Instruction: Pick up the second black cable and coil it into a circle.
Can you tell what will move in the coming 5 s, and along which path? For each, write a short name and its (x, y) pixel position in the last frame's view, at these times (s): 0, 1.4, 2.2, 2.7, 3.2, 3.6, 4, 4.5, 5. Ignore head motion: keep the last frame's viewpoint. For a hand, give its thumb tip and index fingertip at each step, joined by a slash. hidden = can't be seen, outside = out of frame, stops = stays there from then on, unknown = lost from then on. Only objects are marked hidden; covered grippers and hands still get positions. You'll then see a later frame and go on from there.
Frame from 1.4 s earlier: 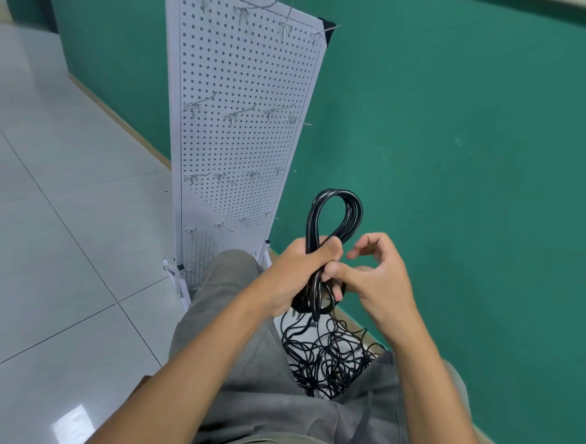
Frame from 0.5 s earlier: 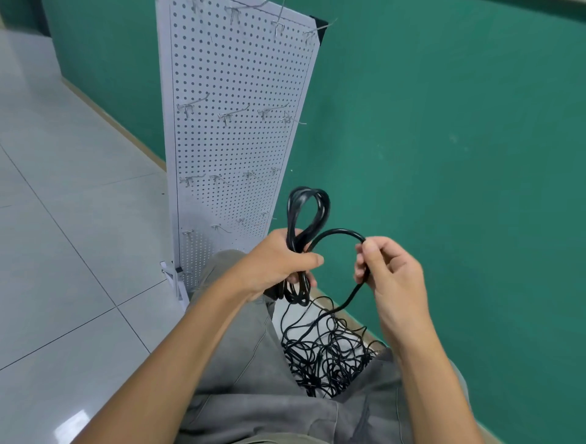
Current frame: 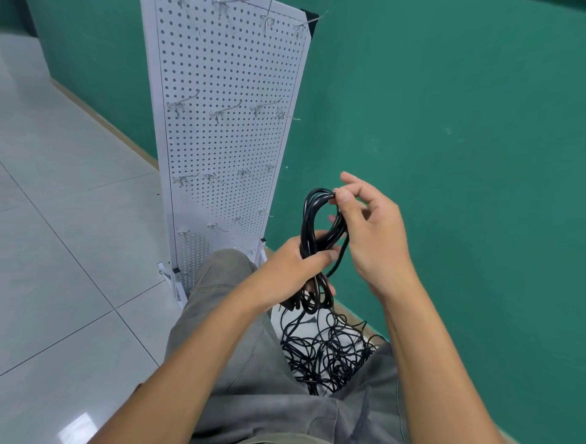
thick black power cable: (318, 249) (253, 217) (321, 248) (304, 243) (335, 258) (336, 275) (341, 290) (334, 275) (267, 224)
left hand: (334, 252)/(342, 248) (262, 201)/(277, 232) (354, 238)/(339, 260) (328, 255)/(312, 256) (354, 268)/(365, 269) (366, 283)/(362, 291) (379, 303)/(365, 309) (365, 274)/(356, 290) (278, 198)/(282, 224)
right hand: (338, 191)/(331, 206) (333, 275)/(324, 266) (339, 243)/(365, 234) (374, 236)/(368, 246) (358, 203)/(350, 220) (350, 205)/(338, 195) (352, 218)/(341, 219) (350, 193)/(331, 199) (327, 252)/(279, 277)

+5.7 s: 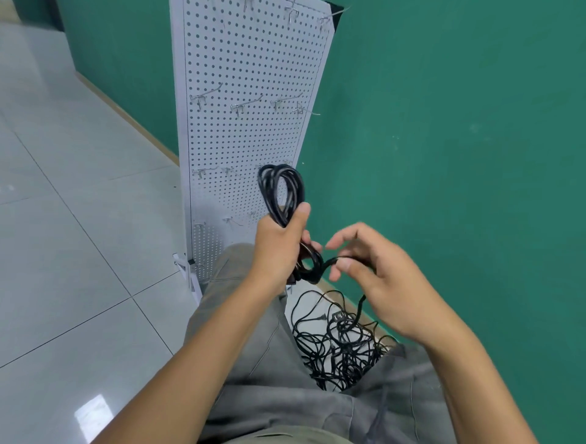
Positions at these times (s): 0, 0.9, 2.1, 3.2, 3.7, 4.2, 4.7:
thick black power cable: (291, 224) (344, 244) (344, 235) (289, 219) (259, 210) (303, 222) (343, 255)
left hand: (304, 206)/(303, 231) (387, 238)/(381, 250) (357, 238)/(364, 242) (302, 201)/(304, 217) (265, 194)/(277, 216) (312, 204)/(318, 231) (362, 234)/(360, 267)
right hand: (338, 259)/(326, 249) (363, 240)/(390, 219) (384, 179)/(372, 195) (362, 251)/(299, 280) (323, 295)/(314, 295) (342, 249)/(342, 242) (344, 264)/(379, 241)

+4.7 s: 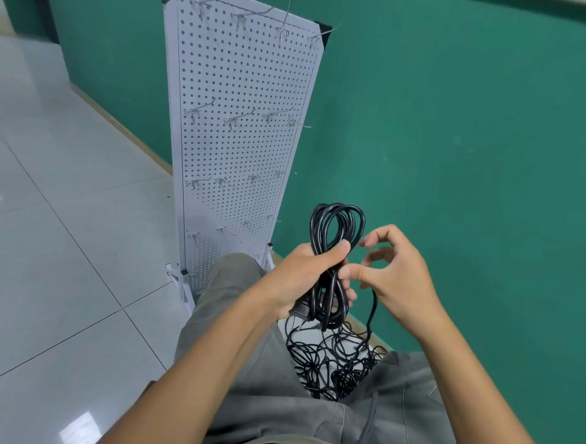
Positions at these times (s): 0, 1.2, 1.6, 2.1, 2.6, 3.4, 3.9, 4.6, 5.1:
thick black power cable: (331, 264) (336, 274) (314, 251) (337, 258) (335, 257) (265, 216) (265, 227) (342, 272) (318, 250)
left hand: (349, 243)/(348, 276) (359, 273)/(346, 286) (337, 235)/(327, 262) (357, 243)/(371, 251) (356, 241)/(362, 257) (274, 192)/(279, 210) (275, 206)/(282, 230) (367, 253)/(364, 279) (342, 236)/(341, 248)
right hand: (332, 273)/(366, 250) (377, 255)/(375, 261) (359, 284)/(354, 291) (380, 214)/(366, 221) (365, 219)/(357, 229) (340, 275)/(295, 310) (319, 287)/(306, 299) (354, 268)/(385, 253) (360, 291)/(357, 295)

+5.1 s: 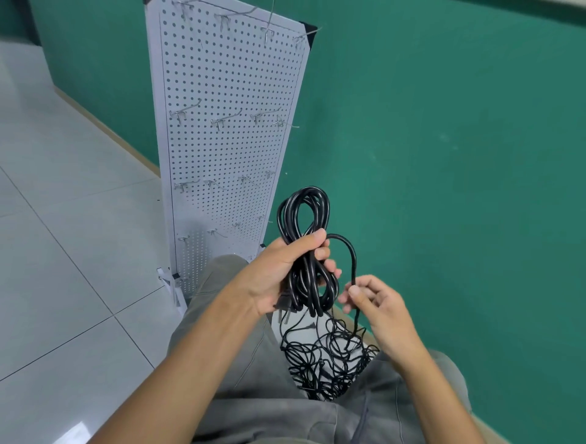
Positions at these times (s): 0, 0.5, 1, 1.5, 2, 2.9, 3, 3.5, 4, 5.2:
thick black power cable: (307, 250) (322, 262) (321, 261) (308, 256) (253, 231) (326, 273) (327, 273) (297, 251) (324, 270) (284, 240)
left hand: (329, 235)/(329, 247) (343, 259)/(340, 264) (337, 261)/(350, 261) (333, 246)/(340, 258) (265, 215)/(269, 230) (350, 256)/(349, 277) (351, 258)/(358, 274) (323, 250)/(309, 257) (346, 270)/(343, 275) (303, 221)/(304, 239)
right hand: (350, 289)/(348, 294) (354, 237)/(350, 249) (350, 227)/(342, 241) (344, 236)/(315, 258) (311, 310)/(311, 327) (334, 276)/(369, 252) (342, 268)/(367, 252) (348, 289)/(344, 296) (360, 225)/(353, 236) (331, 259)/(294, 284)

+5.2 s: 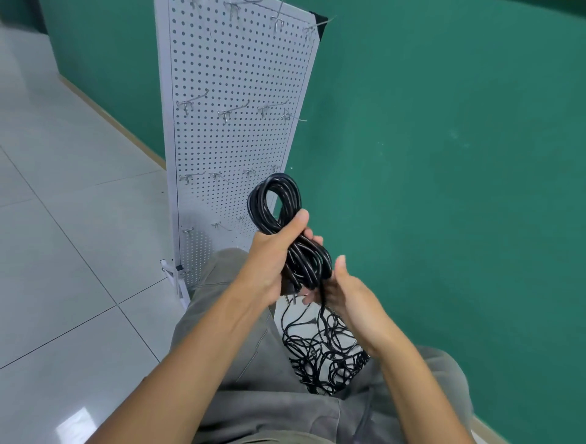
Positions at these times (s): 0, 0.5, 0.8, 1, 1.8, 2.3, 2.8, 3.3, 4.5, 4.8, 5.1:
thick black power cable: (291, 233) (260, 227) (293, 238) (312, 247) (302, 241) (304, 246) (322, 261) (340, 263) (319, 256) (284, 228) (258, 222)
left hand: (311, 215)/(311, 234) (274, 208)/(276, 223) (312, 223)/(311, 243) (335, 225)/(336, 250) (328, 238)/(318, 247) (327, 244)/(331, 244) (337, 262)/(338, 267) (361, 268)/(357, 276) (347, 240)/(343, 251) (302, 209)/(305, 225) (274, 200)/(278, 217)
right hand: (337, 254)/(299, 278) (318, 289)/(300, 280) (320, 259)/(309, 247) (328, 254)/(346, 230) (362, 265)/(355, 269) (371, 249)/(365, 252) (374, 219)/(380, 234) (359, 179)/(346, 198) (329, 184)/(312, 186) (341, 215)/(290, 254) (320, 257)/(313, 288)

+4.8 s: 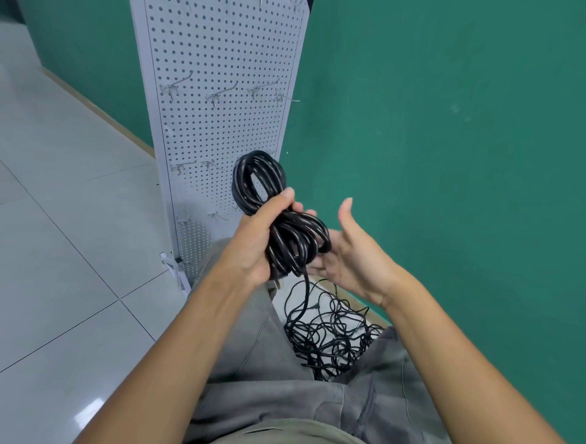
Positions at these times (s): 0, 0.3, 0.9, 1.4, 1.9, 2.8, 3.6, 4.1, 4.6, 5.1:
thick black power cable: (278, 214) (251, 209) (255, 218) (255, 220) (305, 233) (306, 255) (289, 277) (307, 275) (314, 244) (308, 231)
left hand: (297, 193)/(301, 210) (267, 185)/(272, 203) (270, 197)/(277, 207) (273, 197)/(268, 210) (327, 208)/(325, 234) (324, 258)/(322, 253) (303, 293)/(291, 296) (318, 298)/(305, 297) (334, 259)/(324, 260) (335, 231)/(332, 233)
right hand: (338, 197)/(287, 241) (317, 242)/(312, 275) (325, 266)/(311, 260) (337, 266)/(326, 261) (321, 230)/(348, 215) (352, 215)/(330, 212) (339, 208)/(356, 211) (321, 192)/(338, 190) (329, 205)/(334, 216) (327, 241)/(335, 232)

